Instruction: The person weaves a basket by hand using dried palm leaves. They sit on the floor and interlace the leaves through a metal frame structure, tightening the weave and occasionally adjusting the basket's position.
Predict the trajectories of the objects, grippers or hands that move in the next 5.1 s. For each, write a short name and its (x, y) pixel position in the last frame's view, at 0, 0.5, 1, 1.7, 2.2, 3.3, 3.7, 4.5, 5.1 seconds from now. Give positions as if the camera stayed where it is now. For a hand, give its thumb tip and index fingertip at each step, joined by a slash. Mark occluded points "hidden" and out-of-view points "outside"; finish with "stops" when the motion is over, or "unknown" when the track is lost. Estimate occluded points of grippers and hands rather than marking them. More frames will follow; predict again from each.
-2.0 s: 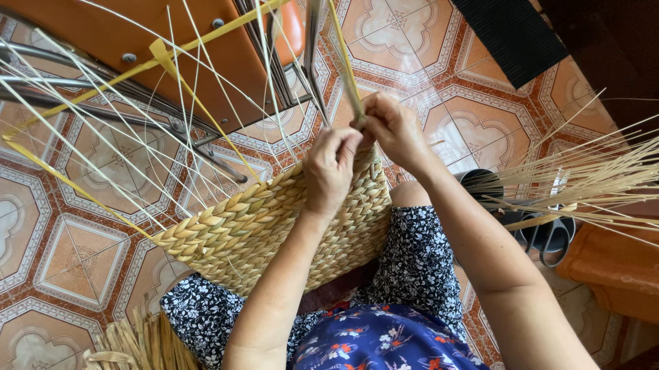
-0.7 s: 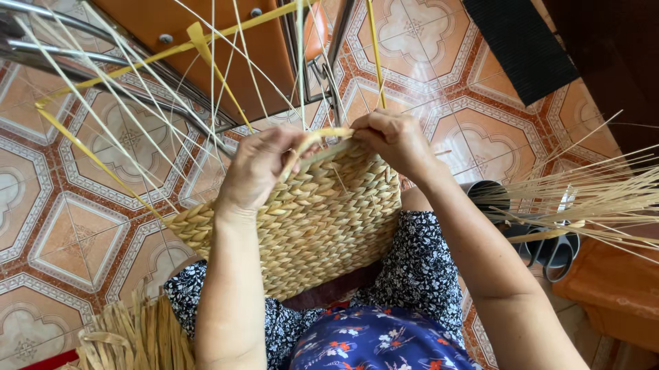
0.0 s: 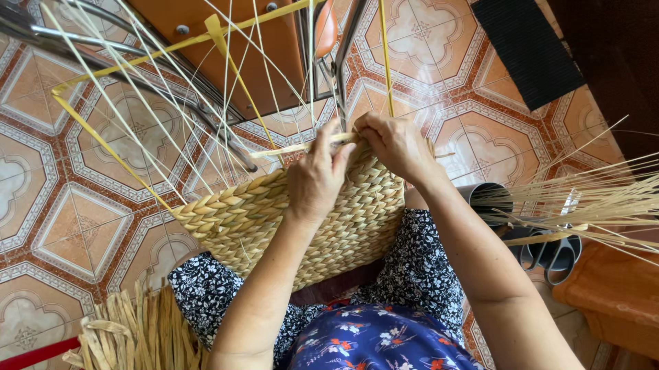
woven basket on yellow metal frame: (299, 221) (303, 208) (301, 228) (303, 238) (292, 220) (284, 196) stops
orange chair with chrome legs: (232, 51) (232, 51) (232, 51) (232, 51) (232, 51) outside outside outside outside
left hand: (350, 144)/(338, 130) (231, 194)/(223, 181) (201, 230)/(210, 227) (202, 238)/(212, 237) (191, 234)/(206, 221) (164, 95)/(180, 91) (167, 97)/(181, 93) (160, 91)/(175, 91) (107, 116)/(102, 70)
right hand: (363, 131)/(361, 126) (411, 154)/(401, 142) (403, 162)/(395, 159) (402, 164)/(395, 165) (407, 127)/(392, 134) (355, 28)/(336, 36) (352, 28)/(336, 36) (352, 33)/(337, 40) (353, 33)/(338, 39)

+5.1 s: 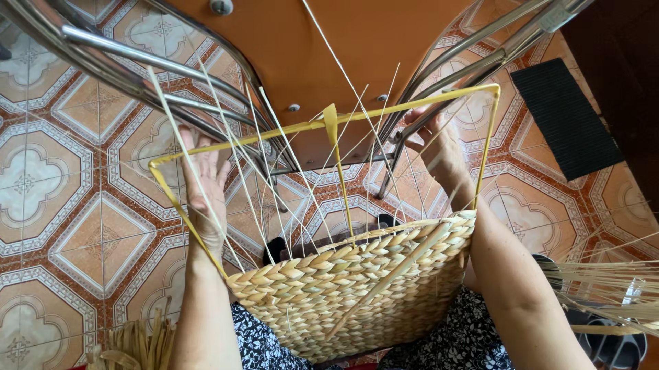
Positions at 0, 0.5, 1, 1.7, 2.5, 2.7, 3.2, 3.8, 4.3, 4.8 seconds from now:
orange chair with chrome legs: (329, 72) (325, 73) (323, 151) stops
short dried palm leaf strip: (381, 231) hidden hidden (371, 217) hidden hidden hidden hidden hidden hidden
long dried palm leaf strip: hidden hidden hidden hidden hidden outside (160, 368) (308, 315) (317, 296) (314, 299)
left hand: (198, 203)/(184, 132) (191, 198)/(178, 130) (163, 197)/(174, 169) (347, 244)/(334, 238) outside outside outside/(149, 368) (407, 314)/(413, 291) (437, 239)/(431, 233) (435, 233)/(427, 231)
right hand: (441, 116)/(418, 115) (441, 126)/(421, 123) (508, 144)/(494, 133) (439, 212)/(446, 208) (491, 271)/(489, 269) (471, 277)/(466, 278) (452, 298)/(445, 290) (410, 288)/(407, 284) (453, 236)/(462, 234) (448, 264)/(456, 259)

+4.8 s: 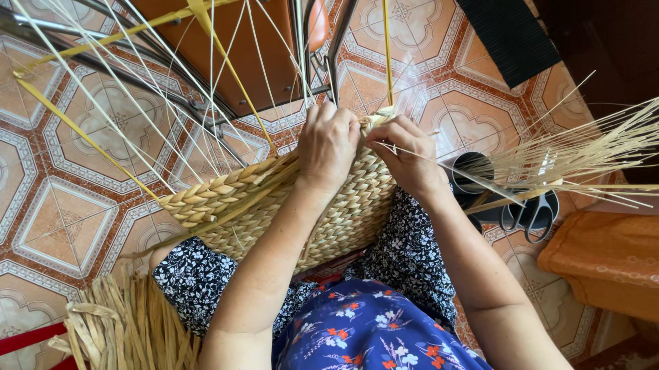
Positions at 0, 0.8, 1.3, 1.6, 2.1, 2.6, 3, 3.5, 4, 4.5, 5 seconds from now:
long dried palm leaf strip: (252, 200) (226, 217) (247, 216) (235, 223) (255, 222) (230, 195) (233, 193) (242, 196) (249, 164) (245, 175) (242, 145)
left hand: (358, 124)/(351, 124) (323, 134)/(316, 120) (353, 128)/(354, 130) (308, 135)/(302, 137) (342, 149)/(336, 132) (325, 140)/(317, 130) (319, 148)/(313, 142) (329, 162)/(309, 133) (266, 169)/(259, 152) (324, 137)/(325, 130) (325, 107)/(323, 108)
right hand: (370, 146)/(374, 138) (346, 130)/(345, 120) (352, 111)/(353, 105) (348, 124)/(345, 117) (346, 114)/(350, 110) (334, 136)/(329, 125) (335, 127)/(334, 120) (332, 124)/(329, 115) (332, 124)/(329, 116) (340, 119)/(339, 113) (342, 115)/(338, 113)

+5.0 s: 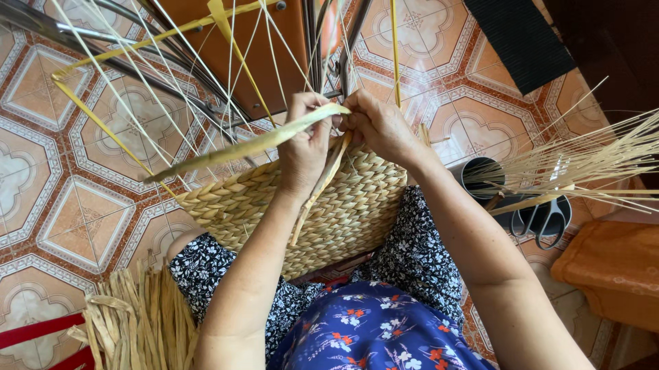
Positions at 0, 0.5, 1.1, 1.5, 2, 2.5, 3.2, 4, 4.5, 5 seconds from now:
long dried palm leaf strip: (252, 144) (273, 161) (203, 127) (236, 215) (237, 207) (219, 214) (233, 248) (233, 239) (241, 229) (196, 204)
left hand: (333, 108)/(331, 109) (310, 135)/(290, 90) (252, 124)/(202, 69) (315, 155)/(304, 138) (323, 161)/(333, 135) (314, 149)/(302, 148) (334, 143)/(330, 137) (302, 153)/(293, 150) (308, 166)/(314, 141) (277, 153)/(275, 147)
right hand: (350, 117)/(346, 115) (336, 123)/(339, 119) (332, 130)/(331, 126) (337, 131)/(334, 123) (352, 109)/(351, 97) (327, 135)/(330, 126) (337, 121)/(333, 120) (329, 131)/(329, 123) (336, 115)/(338, 114) (313, 153)/(310, 141)

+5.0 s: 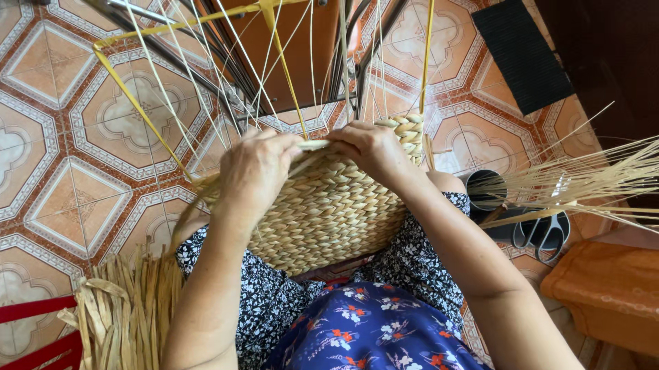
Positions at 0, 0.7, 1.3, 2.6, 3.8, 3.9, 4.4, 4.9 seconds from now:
long dried palm leaf strip: (214, 187) (261, 156) (227, 98) (223, 188) (238, 209) (238, 210) (251, 203) (252, 215)
left hand: (300, 143)/(297, 137) (309, 104)/(328, 121) (317, 153)/(301, 126) (308, 142)/(299, 139) (304, 151)/(299, 145) (298, 154)/(295, 147) (303, 167)/(313, 136) (227, 242)/(223, 221)
right hand: (333, 147)/(330, 135) (340, 124)/(341, 122) (335, 131)/(335, 123) (318, 142)/(318, 132) (325, 134)/(328, 131) (324, 136)/(331, 133) (332, 131)/(330, 118) (373, 152)/(364, 149)

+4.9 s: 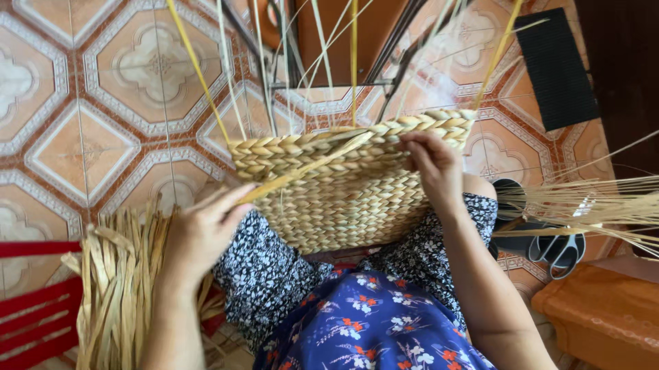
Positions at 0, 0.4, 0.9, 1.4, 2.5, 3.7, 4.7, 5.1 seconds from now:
long dried palm leaf strip: (273, 185) (277, 196) (277, 196) (277, 196) (251, 187) (278, 220) (315, 185) (315, 195)
long dried palm leaf strip: hidden hidden (99, 236) (49, 260) (372, 130) (365, 133) (288, 93) (317, 86)
left hand: (253, 206)/(252, 184) (97, 246)/(92, 242) (115, 226)/(104, 234) (93, 206)/(77, 197) (372, 137)/(371, 119) (343, 138)/(352, 133) (352, 91)/(349, 71) (293, 123)/(303, 121)
right hand: (411, 142)/(403, 136) (417, 170)/(410, 167) (415, 180)/(407, 175) (409, 171)/(401, 165) (391, 146)/(394, 141) (370, 134)/(371, 120) (360, 108)/(355, 95) (377, 121)/(367, 105)

